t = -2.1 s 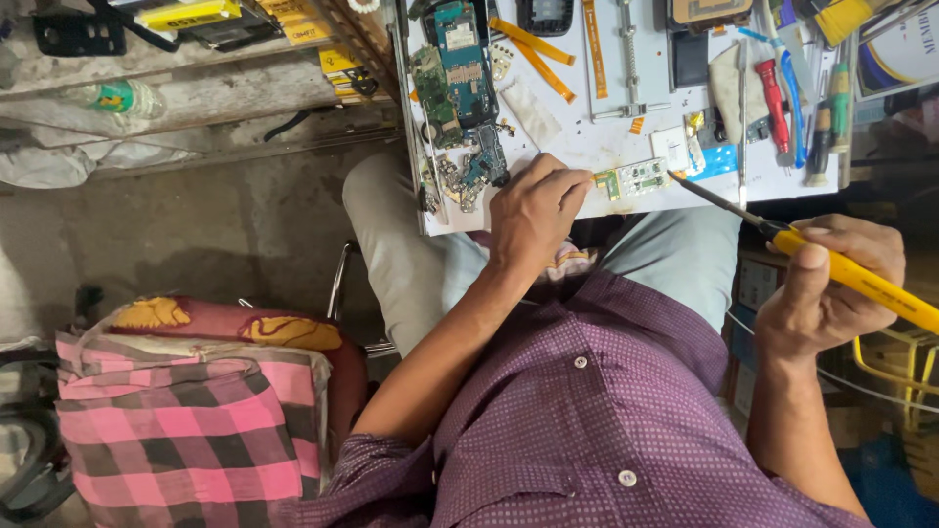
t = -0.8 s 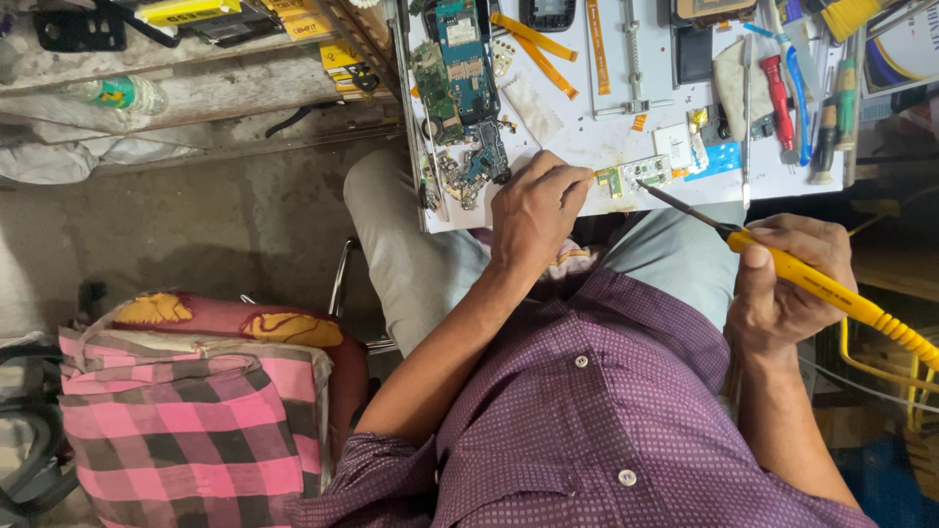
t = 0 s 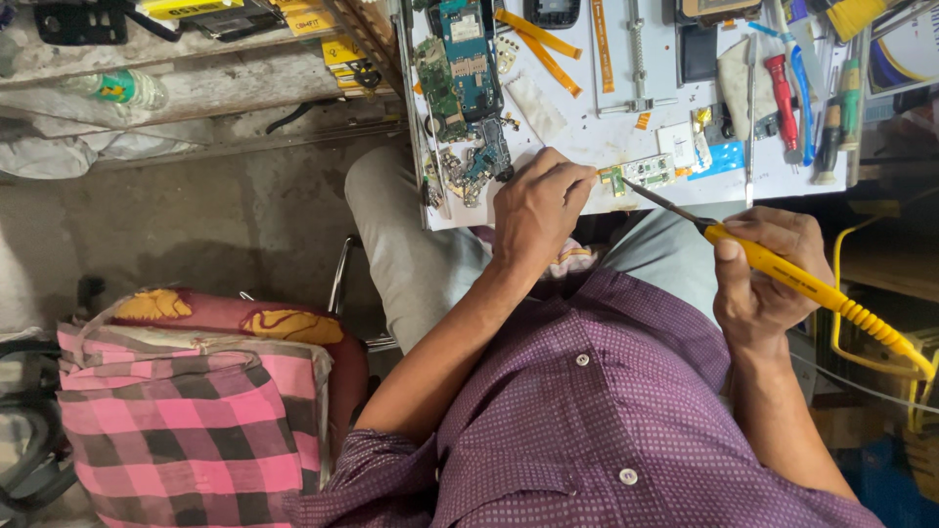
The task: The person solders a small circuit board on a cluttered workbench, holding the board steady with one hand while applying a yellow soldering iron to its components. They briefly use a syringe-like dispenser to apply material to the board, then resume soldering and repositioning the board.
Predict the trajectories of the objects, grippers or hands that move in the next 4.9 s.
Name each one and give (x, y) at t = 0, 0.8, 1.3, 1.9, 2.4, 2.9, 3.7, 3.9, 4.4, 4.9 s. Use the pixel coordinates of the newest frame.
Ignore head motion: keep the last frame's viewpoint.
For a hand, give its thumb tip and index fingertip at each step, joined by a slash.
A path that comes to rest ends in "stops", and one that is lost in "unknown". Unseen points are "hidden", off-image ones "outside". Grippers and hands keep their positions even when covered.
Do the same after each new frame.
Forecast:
yellow soldering iron: (761, 260) (761, 256) (757, 256) (750, 259) (738, 184) (695, 165) (873, 184) (856, 182) (840, 177) (807, 175)
small white and green circuit board: (641, 173) (643, 174) (641, 174) (639, 176) (644, 177) (636, 177) (722, 142) (781, 148) (762, 159) (742, 162)
left hand: (590, 181)/(588, 173) (591, 180)/(591, 172) (590, 179)/(589, 171) (589, 182)/(588, 174) (593, 181)/(592, 175) (594, 173)/(590, 166) (670, 142)/(667, 130) (717, 144)/(714, 132) (692, 152)/(687, 150) (678, 164)/(671, 166)
right hand: (723, 233)/(739, 228) (723, 232)/(741, 228) (717, 233)/(733, 231) (711, 234)/(734, 225) (674, 190)/(706, 184) (644, 199)/(666, 186) (838, 166)/(870, 150) (777, 166)/(840, 155) (757, 165)/(833, 144) (717, 168)/(798, 146)

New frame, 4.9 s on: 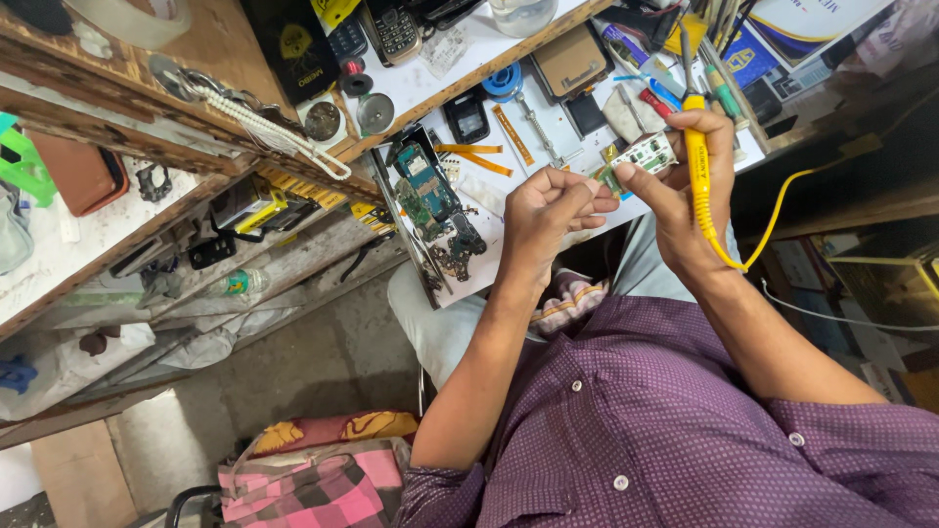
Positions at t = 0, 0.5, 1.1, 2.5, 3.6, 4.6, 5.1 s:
yellow soldering iron: (697, 147) (692, 151) (689, 153) (675, 155) (673, 154) stops
left hand: (588, 184)/(590, 187) (593, 200)/(593, 198) (596, 202)/(597, 198) (586, 195)/(593, 198) (586, 193)/(591, 196) (582, 188)/(589, 191) (580, 188)/(586, 193)
right hand: (617, 174)/(672, 128) (613, 181)/(667, 132) (612, 182)/(665, 132) (612, 175)/(650, 136) (602, 185)/(649, 132) stops

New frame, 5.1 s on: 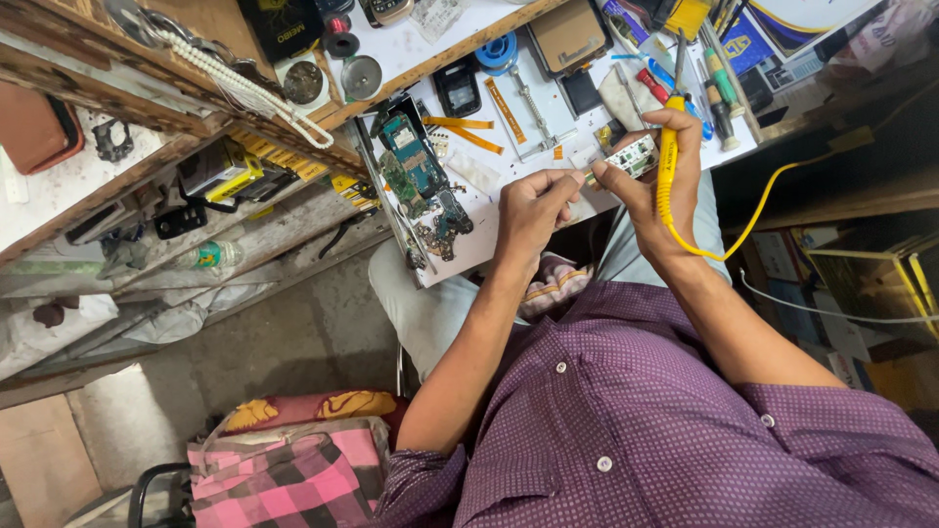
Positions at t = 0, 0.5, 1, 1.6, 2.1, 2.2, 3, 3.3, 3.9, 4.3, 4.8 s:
yellow soldering iron: (669, 144) (668, 144) (668, 142) (664, 144) (663, 143) (663, 143) (702, 156) (727, 192) (741, 208) (737, 208) (728, 198)
small white and green circuit board: (625, 160) (624, 160) (625, 159) (622, 160) (619, 163) (620, 163) (580, 173) (570, 179) (570, 182) (568, 182) (579, 192)
left hand: (578, 178)/(583, 183) (577, 179)/(584, 184) (578, 178)/(585, 181) (581, 176)/(584, 177) (579, 177)/(582, 180) (579, 178)/(582, 180) (542, 184)/(546, 186) (533, 191)/(537, 193) (534, 192)/(536, 194) (531, 192)/(534, 194) (541, 197)/(543, 197)
right hand: (597, 170)/(649, 118) (595, 169)/(648, 119) (595, 169)/(648, 118) (593, 172)/(643, 118) (602, 163)/(642, 124) (605, 160)/(642, 121) (674, 144)/(678, 118) (691, 194)/(714, 151) (710, 203)/(721, 174) (699, 202)/(711, 175) (690, 189)/(698, 169)

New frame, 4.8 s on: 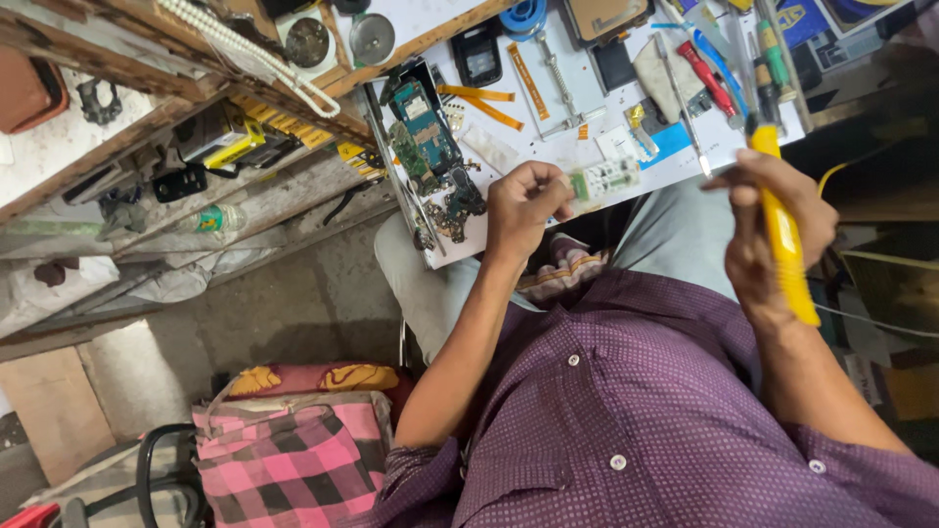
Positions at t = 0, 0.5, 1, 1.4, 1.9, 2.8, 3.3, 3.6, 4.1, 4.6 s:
yellow soldering iron: (775, 198) (681, 151) (687, 128) (679, 118) (661, 117) (654, 123) (648, 126) (646, 130) (638, 127) (670, 124)
small white and green circuit board: (605, 177) (632, 188) (628, 167) (625, 155) (612, 161) (606, 161) (606, 163) (605, 163) (594, 165) (591, 166)
left hand: (565, 181)/(566, 181) (592, 186)/(595, 187) (590, 158)/(593, 158) (586, 153)/(588, 149) (575, 154)/(580, 154) (563, 151)/(575, 159) (560, 157)/(572, 160) (567, 162)/(572, 162) (559, 157)/(560, 154) (549, 173)/(550, 169)
right hand: (735, 185)/(744, 164) (623, 174)/(650, 145) (624, 156)/(652, 119) (615, 147)/(643, 110) (604, 148)/(629, 112) (598, 150)/(620, 114) (596, 155)/(615, 119) (595, 159)/(615, 122) (595, 142)/(606, 120) (638, 121)/(639, 111)

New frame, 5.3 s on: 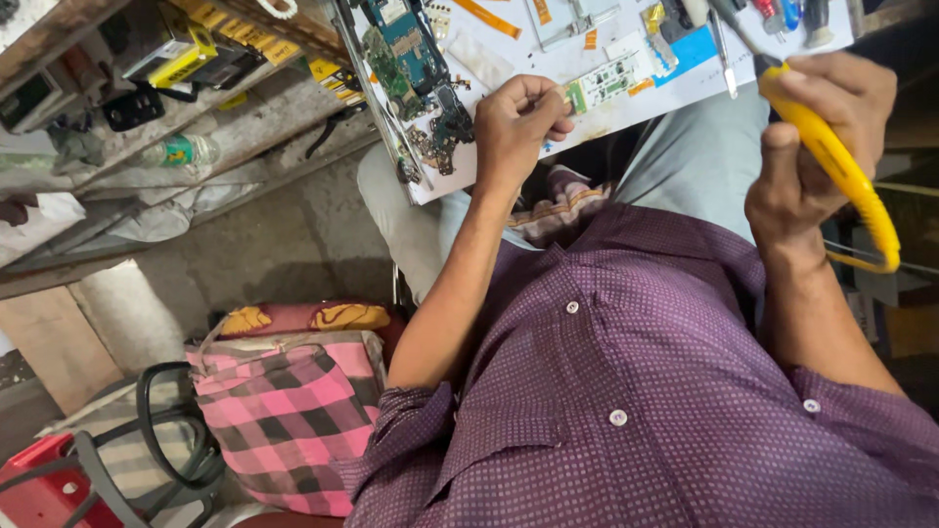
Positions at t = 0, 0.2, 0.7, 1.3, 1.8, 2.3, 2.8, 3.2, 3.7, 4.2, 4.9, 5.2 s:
yellow soldering iron: (810, 129) (813, 158) (724, 195) (704, 200) stops
right hand: (766, 122)/(785, 76) (786, 147)/(783, 116) (678, 168)/(689, 153) (660, 180)/(668, 161) stops

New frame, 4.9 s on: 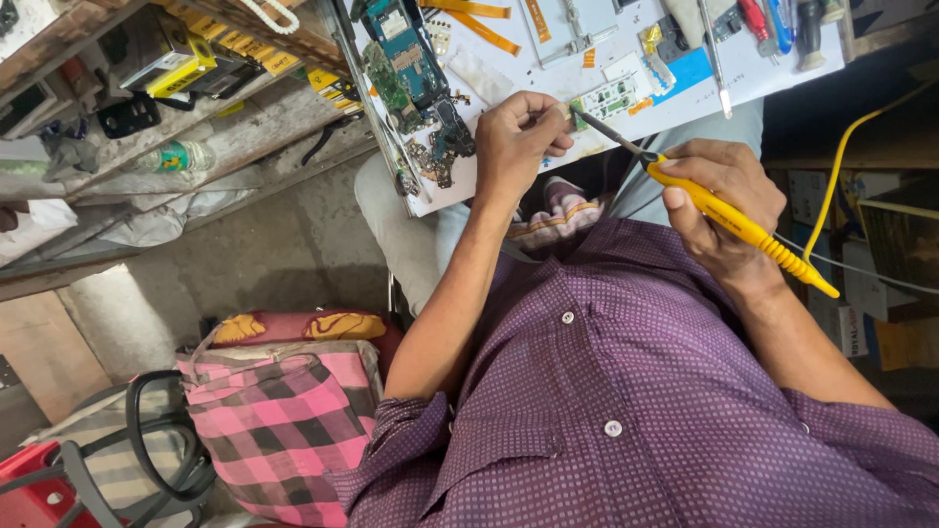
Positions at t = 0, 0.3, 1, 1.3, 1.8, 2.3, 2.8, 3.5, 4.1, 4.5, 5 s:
yellow soldering iron: (703, 201) (701, 200) (704, 200) (710, 195) (716, 202) (712, 197) (713, 196) (757, 183) (743, 106) (712, 98) (711, 99)
small white and green circuit board: (605, 98) (605, 99) (607, 99) (607, 99) (608, 99) (608, 99) (608, 100) (603, 107) (637, 107) stops
left hand: (560, 109)/(563, 111) (559, 109)/(562, 110) (561, 110)/(564, 111) (561, 109)/(564, 111) (561, 108)/(565, 112) (564, 109)/(565, 111) (564, 110)/(565, 112) (559, 113)/(563, 115) (585, 108)/(590, 112) (574, 106)/(581, 108) (573, 106)/(583, 105)
right hand: (661, 179)/(670, 163) (661, 177)/(669, 160) (664, 176)/(670, 163) (669, 169)/(676, 156) (673, 179)/(680, 163) (670, 174)/(678, 161) (671, 174)/(679, 161) (720, 169)/(731, 141) (651, 136)/(711, 84) (642, 126)/(678, 85) (645, 123)/(680, 82)

